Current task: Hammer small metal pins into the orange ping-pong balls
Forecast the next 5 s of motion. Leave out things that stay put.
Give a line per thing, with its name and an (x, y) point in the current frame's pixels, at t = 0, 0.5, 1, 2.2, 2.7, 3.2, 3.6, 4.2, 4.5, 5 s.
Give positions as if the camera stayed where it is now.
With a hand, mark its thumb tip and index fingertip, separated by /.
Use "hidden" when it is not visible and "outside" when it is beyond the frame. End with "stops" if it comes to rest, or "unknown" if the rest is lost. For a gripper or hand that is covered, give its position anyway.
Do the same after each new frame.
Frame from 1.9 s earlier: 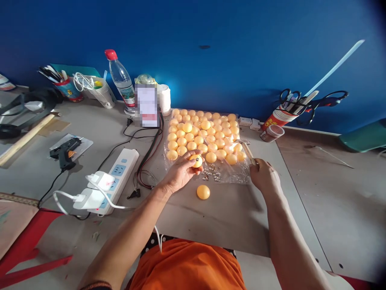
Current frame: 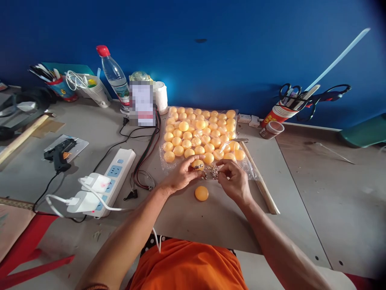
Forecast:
right hand: (222, 176)/(221, 177) (221, 173)/(224, 173) (217, 171)/(218, 173) (218, 169)/(213, 167) (220, 165)/(217, 165) (218, 165)/(216, 166) (215, 165)/(214, 164) (208, 165)/(208, 166) stops

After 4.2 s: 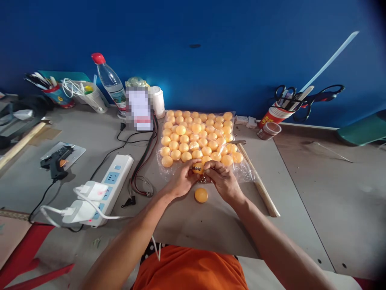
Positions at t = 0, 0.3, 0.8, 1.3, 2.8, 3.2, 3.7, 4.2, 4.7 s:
left hand: (204, 175)/(202, 163) (203, 174)/(201, 161) (203, 174)/(202, 160) (199, 174)/(202, 160) (195, 174)/(203, 160) stops

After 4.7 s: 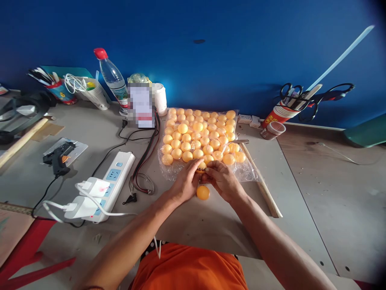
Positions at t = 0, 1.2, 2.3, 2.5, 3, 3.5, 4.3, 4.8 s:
wooden-handled hammer: (258, 175) (258, 175) (258, 175) (258, 175) (258, 175) (258, 175) (258, 175) (258, 167)
orange ping-pong ball with printed logo: (201, 168) (201, 167) (202, 168) (202, 168) (198, 167) (198, 168) (195, 161) (200, 169)
left hand: (197, 173)/(206, 160) (199, 172)/(206, 157) (206, 175)/(205, 160) (207, 175)/(205, 161) (204, 176)/(201, 164) (200, 177)/(200, 165) (204, 168)/(203, 159) (201, 175)/(210, 167)
right hand: (204, 169)/(209, 168) (205, 168)/(210, 168) (207, 172)/(203, 171) (207, 171)/(203, 170) (208, 175)/(200, 161) (205, 176)/(200, 159) (238, 158)/(240, 147) (244, 158)/(243, 157)

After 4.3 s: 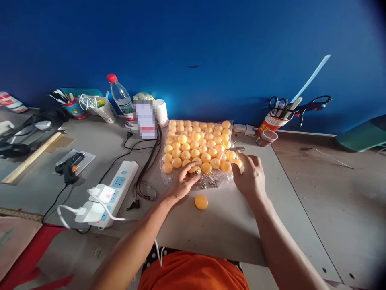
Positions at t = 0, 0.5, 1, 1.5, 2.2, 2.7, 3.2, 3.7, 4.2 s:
wooden-handled hammer: (249, 169) (249, 172) (250, 171) (248, 164) (210, 175) (219, 170) (218, 171) (239, 160) (249, 163)
orange ping-pong ball with printed logo: (194, 168) (199, 176) (196, 175) (194, 170) (189, 168) (190, 167) (189, 169) (187, 166) (191, 171)
left hand: (202, 175)/(202, 166) (200, 182)/(208, 173) (198, 181)/(202, 169) (200, 177)/(197, 166) (197, 171)/(194, 163) (197, 171)/(194, 163) (197, 172)/(194, 162) (197, 169)/(194, 160) (194, 166)/(195, 167)
right hand: (234, 164)/(236, 155) (241, 164)/(240, 164) (244, 168)/(245, 165) (247, 162)/(239, 161) (215, 181)/(221, 189) (218, 178)/(223, 185) (217, 181)/(223, 188) (236, 166)/(237, 167) (244, 164)/(245, 162)

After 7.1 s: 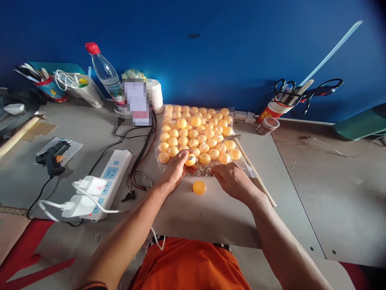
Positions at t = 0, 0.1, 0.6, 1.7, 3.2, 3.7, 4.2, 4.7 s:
orange ping-pong ball with printed logo: (190, 160) (190, 161) (190, 161) (194, 162) (196, 161) (195, 159) (196, 160) (198, 161)
left hand: (189, 149)/(194, 153) (189, 149)/(194, 153) (191, 151)/(194, 154) (201, 164)/(199, 156) stops
right hand: (215, 172)/(214, 178) (216, 173)/(213, 178) (213, 172)/(211, 176) (216, 161)/(216, 170) (205, 161)/(205, 163) (206, 160)/(206, 163) (205, 163)/(206, 163) (205, 163)/(205, 166)

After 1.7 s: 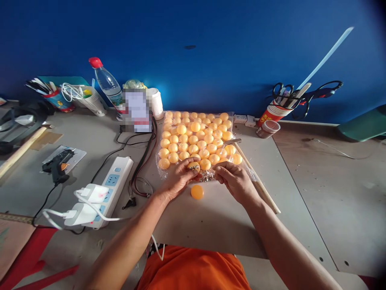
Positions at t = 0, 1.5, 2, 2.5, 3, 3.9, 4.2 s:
right hand: (215, 167)/(216, 176) (203, 167)/(204, 169) (204, 166)/(206, 169) (204, 169)/(205, 168) (204, 169)/(204, 171) stops

